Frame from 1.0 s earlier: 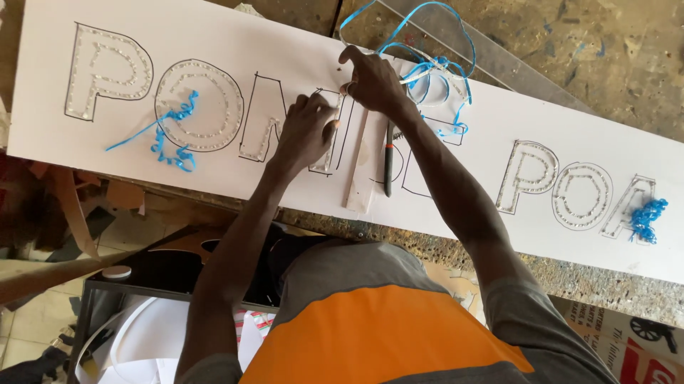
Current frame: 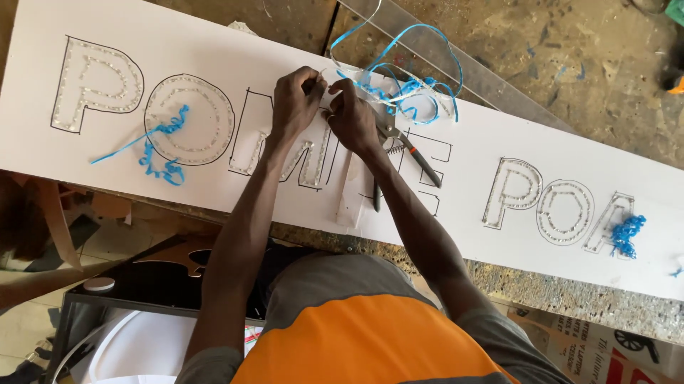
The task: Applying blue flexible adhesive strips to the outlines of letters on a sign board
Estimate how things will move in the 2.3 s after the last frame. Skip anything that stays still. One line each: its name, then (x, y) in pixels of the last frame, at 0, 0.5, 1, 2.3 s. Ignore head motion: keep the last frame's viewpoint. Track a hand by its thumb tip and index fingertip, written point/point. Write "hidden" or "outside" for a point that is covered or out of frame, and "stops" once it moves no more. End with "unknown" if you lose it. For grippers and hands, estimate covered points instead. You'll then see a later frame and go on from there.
left hand: (325, 83)/(322, 85) (311, 95)/(308, 95) (311, 91)/(308, 91) (304, 113)/(297, 114)
right hand: (331, 117)/(335, 94) (334, 114)/(329, 106) (330, 116)/(326, 99) (334, 125)/(317, 112)

